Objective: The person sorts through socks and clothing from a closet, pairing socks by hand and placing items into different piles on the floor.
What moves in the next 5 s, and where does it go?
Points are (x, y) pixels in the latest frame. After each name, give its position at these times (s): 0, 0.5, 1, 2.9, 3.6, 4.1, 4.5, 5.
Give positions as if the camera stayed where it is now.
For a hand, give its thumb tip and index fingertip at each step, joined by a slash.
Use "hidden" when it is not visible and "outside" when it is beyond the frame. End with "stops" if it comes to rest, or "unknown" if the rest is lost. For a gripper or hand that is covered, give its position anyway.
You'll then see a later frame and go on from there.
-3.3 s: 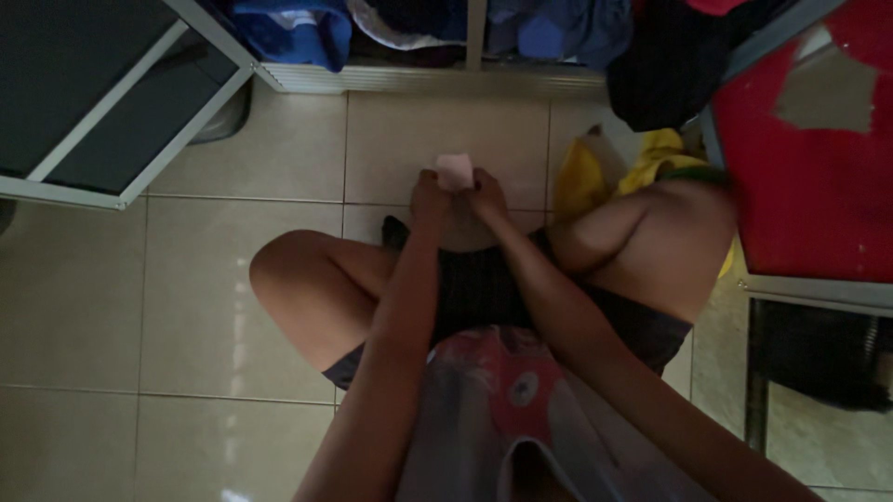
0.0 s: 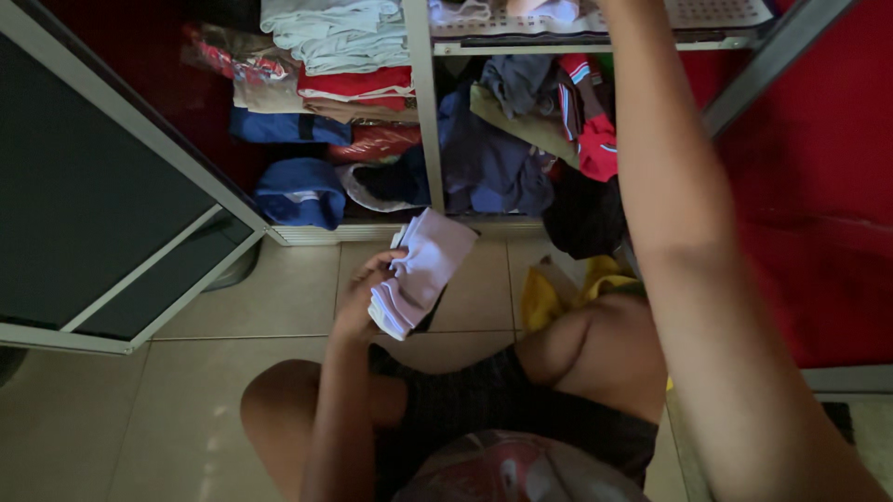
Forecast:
stack of folded pale socks: (423, 272) (424, 267) (439, 218) hidden hidden hidden hidden hidden
gray-blue garment: (519, 81) (519, 81) (519, 81) (519, 81) (527, 82) (530, 82) (544, 111) (326, 247)
olive khaki garment: (523, 125) (523, 125) (523, 125) (523, 125) (523, 125) (523, 125) (602, 143) (396, 299)
left hand: (388, 271)/(400, 256) (390, 267)/(404, 253) (416, 230)/(425, 205) (493, 254)/(476, 225) (544, 243)/(529, 221) (543, 114)/(535, 69) (525, 156)/(519, 138) (327, 285)/(309, 279)

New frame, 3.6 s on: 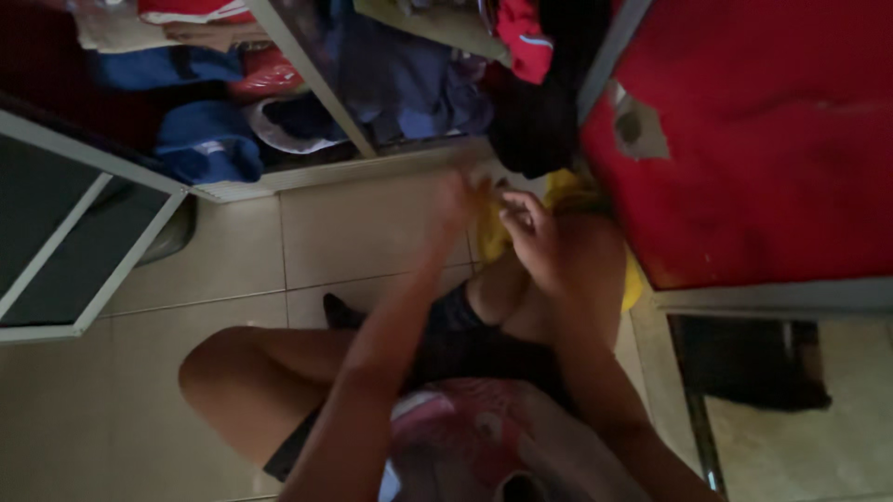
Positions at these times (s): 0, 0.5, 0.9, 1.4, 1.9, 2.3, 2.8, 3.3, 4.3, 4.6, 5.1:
gray-blue garment: outside outside (427, 20) (191, 237) (175, 321) (178, 329) (183, 329) (199, 340) stops
olive khaki garment: (446, 22) (446, 22) (463, 96) (312, 271) (211, 345) (211, 345) (211, 345) hidden hidden hidden hidden
dark blue garment: (412, 86) (412, 86) (412, 86) (412, 86) (412, 86) (353, 224) (190, 281) (159, 317) (223, 308) stops
red jacket with striped trim: (523, 35) (523, 35) (523, 35) (523, 35) (523, 35) (523, 35) (523, 35) (523, 35) (420, 120) (367, 320) (411, 194)
black garment: (533, 128) (533, 128) (533, 128) (533, 128) (533, 128) (533, 128) (533, 128) (533, 128) (506, 177) (436, 301) (452, 250)
left hand: (491, 174)/(471, 150) (468, 10)/outside (445, 75)/(433, 52) (226, 269)/(198, 268) (177, 357)/(167, 345) (225, 354)/(216, 345) (183, 366)/(164, 358) (208, 356)/(197, 343) (345, 254)/(348, 234) (377, 247)/(358, 218) (409, 265)/(375, 235)
right hand: (504, 214)/(505, 197) (499, 201)/(499, 192) (566, 164)/(539, 159) (391, 235)/(378, 232) (316, 295)/(311, 282) (384, 248)/(391, 197) (258, 267)/(252, 232) (236, 319)/(225, 293) (433, 186)/(442, 147) (402, 393)/(391, 377) (468, 212)/(489, 162)

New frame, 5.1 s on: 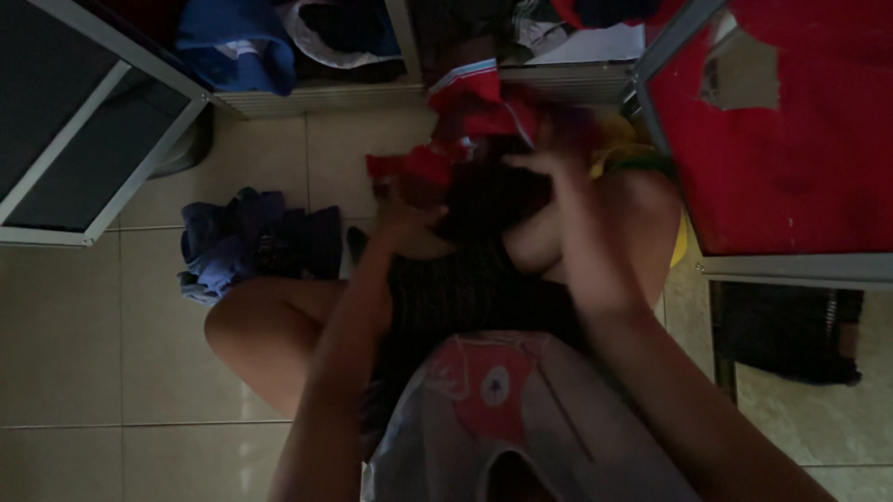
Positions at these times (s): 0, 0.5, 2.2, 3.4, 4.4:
red jacket with striped trim: (460, 128) (433, 137) (209, 248) stops
black garment: (488, 198) (472, 217) (250, 261) stops
cream and turquoise striped garment: hidden hidden hidden outside (437, 203)
pale blue cartoon-print garment: hidden hidden hidden (560, 5) (552, 205)
left hand: (443, 209)/(407, 175) (449, 195)/(416, 151) outside (488, 52)/(484, 52) outside
right hand: (508, 159)/(535, 107) (473, 193)/(486, 176) unknown

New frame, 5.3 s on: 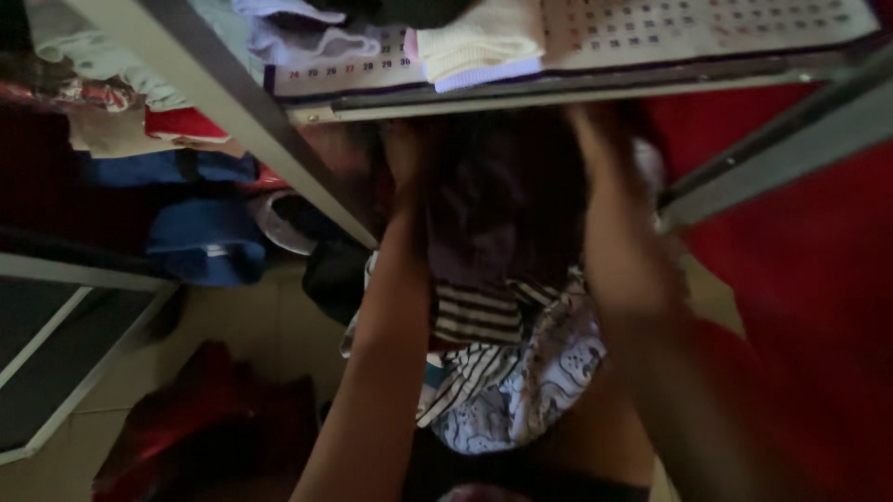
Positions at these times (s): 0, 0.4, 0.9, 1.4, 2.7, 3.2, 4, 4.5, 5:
dark plum garment: (495, 195) (490, 297) (439, 327) (276, 471) (257, 418) (257, 418) hidden hidden hidden
white cloth with orange dots: hidden (539, 144) (389, 461) outside outside outside hidden hidden hidden
beige garment: hidden (646, 301) (583, 407) (299, 331) stops
navy garment with white trim: hidden hidden (572, 281) (572, 281) (563, 214) (608, 265) (349, 395) (342, 368) (342, 368)
white thin-striped garment: hidden hidden (500, 191) (500, 191) (502, 148) (498, 198) outside outside outside
teal garment: hidden hidden hidden (443, 226) (463, 218) (459, 273) outside outside outside
bright red garment: hidden hidden hidden (508, 258) (522, 230) (523, 281) outside outside outside
maroon garment: hidden hidden hidden hidden hidden (460, 147) (460, 147) (460, 147) (466, 196)
left hand: (436, 123)/(402, 115) (451, 179)/(408, 155) (348, 466)/(347, 435) (151, 469)/(136, 454) (476, 92)/(456, 61) (462, 167)/(452, 148) outside outside outside
right hand: (548, 79)/(568, 69) (512, 196)/(531, 171) outside/(436, 490) (225, 382)/(228, 351) (550, 115)/(569, 98) (541, 196)/(556, 191) (180, 399)/(203, 378) (359, 265)/(366, 248) (445, 255)/(441, 235)

